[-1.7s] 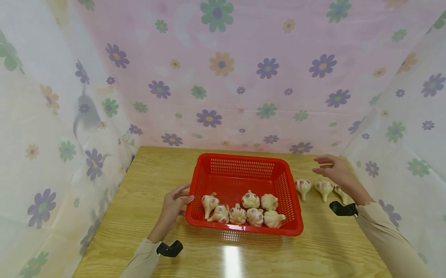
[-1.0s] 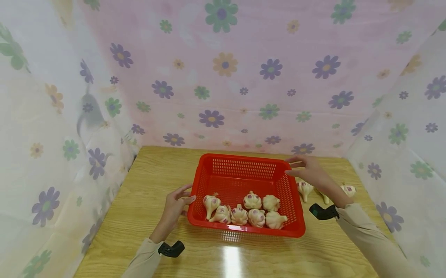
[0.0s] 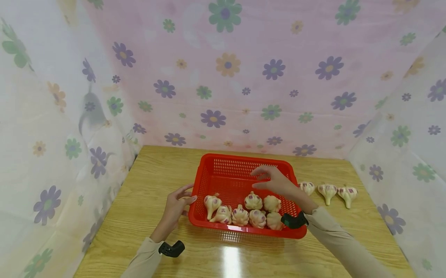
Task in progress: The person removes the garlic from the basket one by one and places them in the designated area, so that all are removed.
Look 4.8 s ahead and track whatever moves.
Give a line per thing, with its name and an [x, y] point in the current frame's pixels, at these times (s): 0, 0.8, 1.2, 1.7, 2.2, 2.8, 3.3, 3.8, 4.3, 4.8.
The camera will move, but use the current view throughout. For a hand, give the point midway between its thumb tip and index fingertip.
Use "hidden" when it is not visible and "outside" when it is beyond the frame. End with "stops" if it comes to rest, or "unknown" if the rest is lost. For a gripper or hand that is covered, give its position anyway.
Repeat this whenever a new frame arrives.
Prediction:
right hand: [255, 182] [231, 192] [222, 198] [218, 197] [217, 196] [217, 196] [216, 197] [215, 198] stops

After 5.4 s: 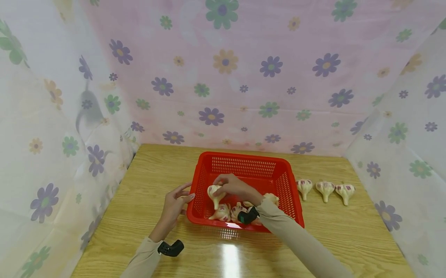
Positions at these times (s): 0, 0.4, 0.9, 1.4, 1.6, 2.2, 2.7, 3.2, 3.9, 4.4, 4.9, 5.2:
white garlic bulb: [215, 194] [222, 192] [234, 189] [252, 187] [260, 186] [278, 183] [286, 183] [296, 183] [314, 184] [328, 184] [338, 187] [346, 187]
right hand: [217, 192] [224, 191] [237, 187] [255, 185] [263, 183] [281, 180] [291, 179] [299, 179] [318, 179] [331, 179] [342, 181] [350, 182]

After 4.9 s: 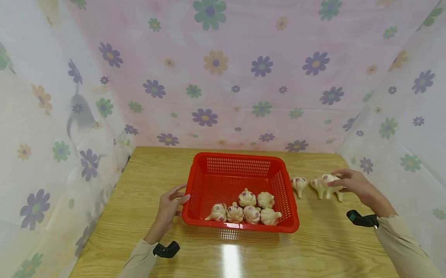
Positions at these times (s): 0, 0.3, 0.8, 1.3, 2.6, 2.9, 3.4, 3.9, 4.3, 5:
white garlic bulb: [330, 183] [338, 183] [349, 184] [359, 186] [354, 188] stops
right hand: [334, 177] [343, 178] [354, 180] [365, 183] [363, 182] [359, 178] [341, 170] [318, 168] [302, 170] [281, 174]

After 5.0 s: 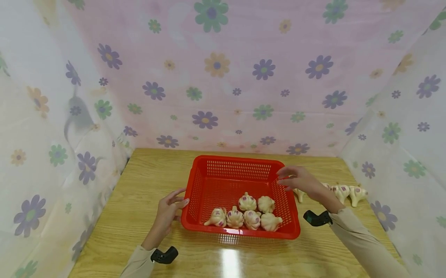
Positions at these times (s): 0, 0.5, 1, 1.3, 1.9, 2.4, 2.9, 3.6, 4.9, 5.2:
white garlic bulb: [266, 204] [266, 204] [266, 204] [265, 204] [264, 204] [264, 203] [265, 198] [272, 190] [295, 189] [300, 192]
right hand: [282, 179] [272, 185] [266, 193] [265, 200] [263, 203] [264, 202] [266, 196] [275, 188] [300, 188] [305, 191]

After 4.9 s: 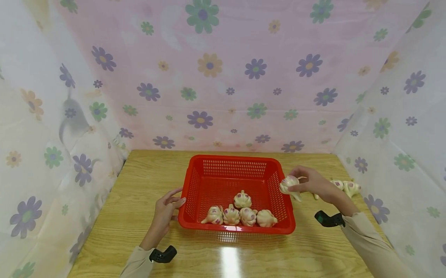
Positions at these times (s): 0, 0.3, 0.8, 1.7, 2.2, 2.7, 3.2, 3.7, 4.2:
white garlic bulb: [289, 185] [294, 188] [301, 192] [303, 204] stops
right hand: [294, 184] [299, 186] [305, 191] [307, 202] [306, 206] stops

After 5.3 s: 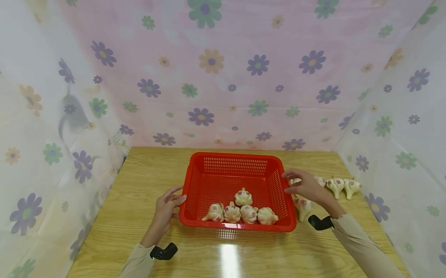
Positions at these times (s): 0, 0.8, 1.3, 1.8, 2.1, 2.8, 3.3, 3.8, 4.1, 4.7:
white garlic bulb: [243, 198] [243, 198] [243, 198] [243, 198] [244, 198] [242, 196] [241, 196] [237, 196] [232, 198] [230, 196]
right hand: [288, 184] [265, 185] [254, 191] [249, 197] [248, 198] [246, 195] [244, 196] [242, 194] [238, 198] [232, 199]

